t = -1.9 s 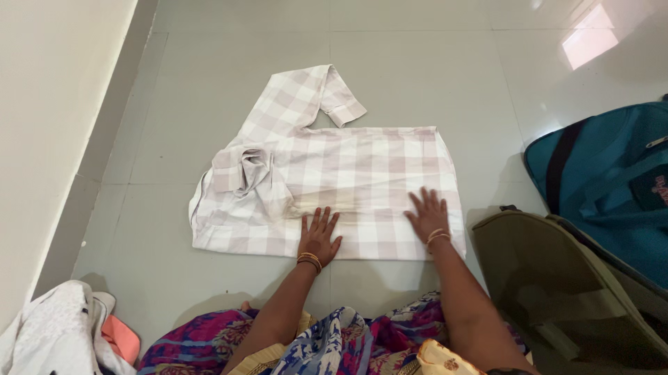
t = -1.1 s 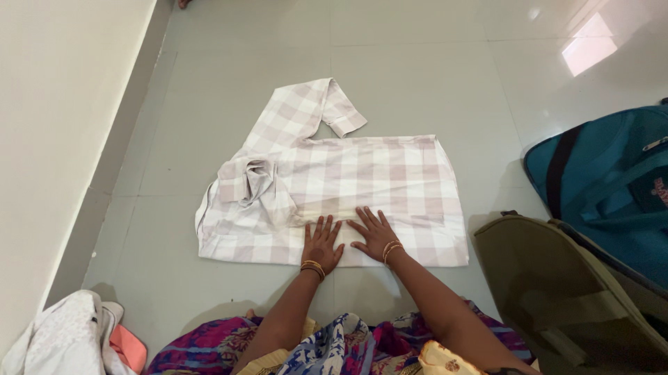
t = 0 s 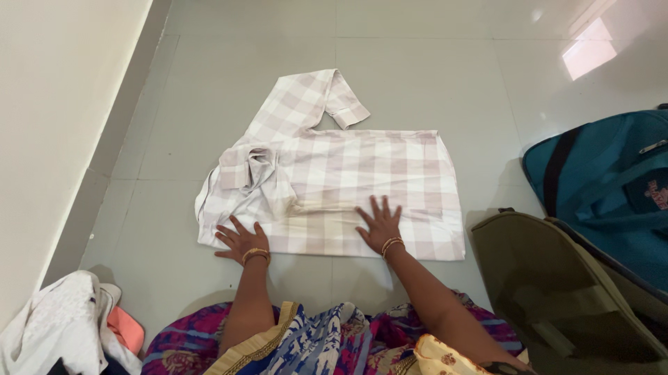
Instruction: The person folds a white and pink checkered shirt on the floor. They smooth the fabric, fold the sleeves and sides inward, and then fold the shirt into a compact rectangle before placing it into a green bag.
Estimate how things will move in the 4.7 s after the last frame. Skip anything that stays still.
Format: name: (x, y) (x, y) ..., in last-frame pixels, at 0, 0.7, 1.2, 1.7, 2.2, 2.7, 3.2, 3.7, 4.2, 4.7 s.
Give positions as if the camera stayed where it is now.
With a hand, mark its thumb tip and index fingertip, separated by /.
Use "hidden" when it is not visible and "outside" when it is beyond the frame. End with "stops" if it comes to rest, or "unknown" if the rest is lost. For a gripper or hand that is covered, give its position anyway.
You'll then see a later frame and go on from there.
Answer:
white and pink checkered shirt: (329, 190) (334, 207) (336, 211) (336, 219) (336, 212) (339, 207) (334, 205) (334, 208) stops
left hand: (256, 225)/(231, 218) (250, 245)/(211, 261) (264, 226)/(257, 209) (290, 212)/(295, 201) (376, 283)/(386, 275) (265, 273)/(260, 264) (252, 268)/(246, 255) (255, 252)/(255, 251) (249, 268)/(248, 259) (235, 259)/(235, 257)
right hand: (356, 229)/(357, 208) (372, 264)/(375, 228) (374, 269)/(375, 244) (360, 267)/(359, 256) (377, 253)/(380, 249) (448, 229)/(446, 219) (452, 236)/(468, 233) (449, 243)/(471, 229) (440, 245)/(447, 227) (447, 203)/(459, 177)

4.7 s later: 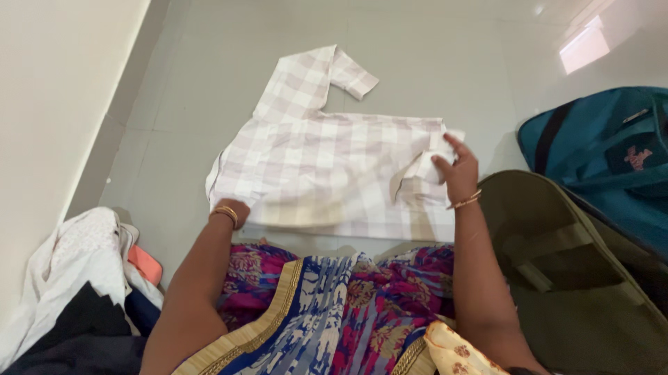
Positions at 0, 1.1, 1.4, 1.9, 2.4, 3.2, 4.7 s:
left hand: (238, 216)/(238, 215) (233, 223)/(229, 218) (287, 190)/(280, 189) (311, 184)/(314, 178) (318, 179)/(316, 171) (344, 212)/(340, 187) (284, 192)/(279, 175)
right hand: (433, 161)/(445, 138) (431, 211)/(437, 196) (428, 204)/(440, 194) (427, 206)/(435, 198) (433, 211)/(435, 203) (369, 219)/(364, 197) (371, 216)/(365, 196)

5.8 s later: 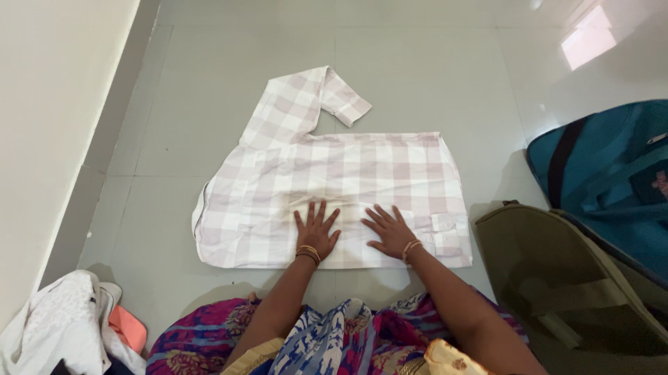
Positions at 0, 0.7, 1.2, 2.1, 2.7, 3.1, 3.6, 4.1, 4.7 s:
white and pink checkered shirt: (329, 194) (329, 193) (329, 194) (329, 195) (330, 194) (329, 192) (332, 201) (332, 220) (335, 221)
left hand: (339, 232)/(338, 209) (339, 230)/(337, 208) (337, 231)/(336, 208) (336, 232)/(335, 210) (337, 231)/(336, 209) (336, 229)/(334, 208) (289, 215)/(276, 213) (310, 208)/(301, 204) (331, 164)/(318, 160)
right hand: (367, 244)/(363, 220) (412, 212)/(420, 194) (365, 220)/(370, 197) (395, 207)/(406, 189) (382, 213)/(387, 193) (423, 201)/(432, 192) (405, 221)/(414, 217) (410, 232)/(418, 221) (400, 235)/(408, 193)

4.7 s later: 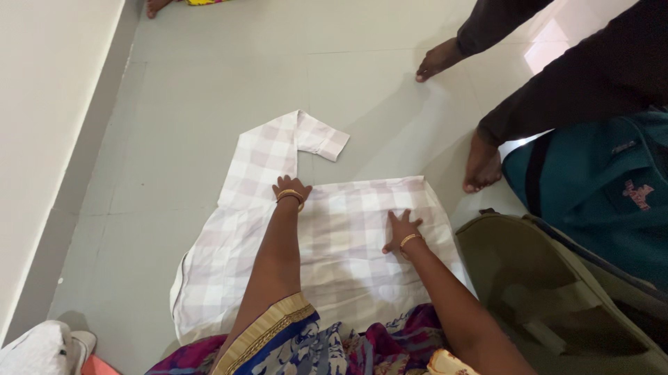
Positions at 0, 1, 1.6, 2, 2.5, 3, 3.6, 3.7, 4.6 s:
white and pink checkered shirt: (318, 245) (317, 247) (320, 247) (319, 250) (325, 254) (321, 254) (338, 260) (338, 264) (317, 266)
left hand: (310, 187)/(298, 183) (313, 180)/(306, 176) (288, 186)/(282, 180) (269, 155)/(268, 160) (260, 221)/(248, 224) (284, 241)/(266, 222) (210, 200)/(217, 200) (184, 196)/(194, 199) (238, 293)/(222, 294)
right hand: (385, 254)/(390, 211) (383, 254)/(390, 209) (383, 254)/(389, 209) (385, 256)/(391, 211) (384, 256)/(390, 211) (384, 220)/(390, 204) (408, 190)/(403, 185) (403, 187)/(400, 188) (409, 260)/(412, 257)

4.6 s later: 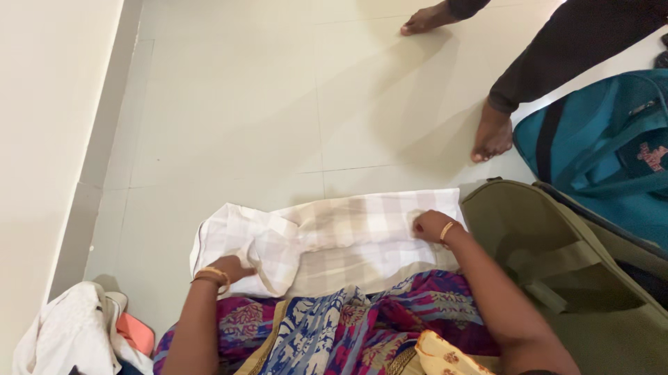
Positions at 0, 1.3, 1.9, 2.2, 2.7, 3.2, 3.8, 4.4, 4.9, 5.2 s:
white and pink checkered shirt: (329, 242) (331, 231) (332, 230) (330, 229) (331, 228) (332, 226) (331, 227) (332, 228) (331, 229) (337, 227)
left hand: (255, 267)/(240, 268) (251, 207)/(249, 201) (240, 208)/(231, 198) (237, 209)/(237, 195) (232, 190)/(205, 182) (334, 227)/(326, 202) (334, 227)/(326, 200) (333, 227)/(325, 201) (353, 198)/(355, 192) (409, 332)/(446, 332)
right hand: (419, 235)/(421, 233) (401, 204)/(408, 188) (401, 203)/(408, 187) (402, 203)/(408, 186) (402, 203)/(409, 186) (402, 203)/(407, 185) (337, 215)/(343, 189) (425, 187)/(448, 170) (355, 220)/(360, 199) (358, 217)/(363, 195)

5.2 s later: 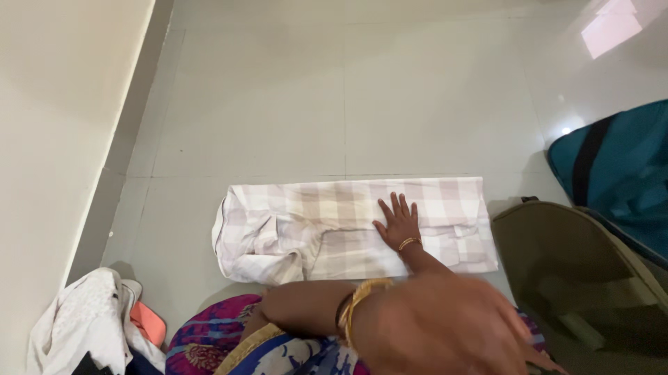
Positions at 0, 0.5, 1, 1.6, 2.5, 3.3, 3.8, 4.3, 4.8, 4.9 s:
left hand: (457, 366)/(496, 368) (392, 246)/(381, 218) (401, 261)/(382, 231) (384, 246)/(369, 228) (353, 197)/(366, 192) (277, 195)/(254, 190) (253, 196)/(231, 182) (245, 195)/(237, 185) (232, 196)/(233, 185) (233, 194)/(225, 181)

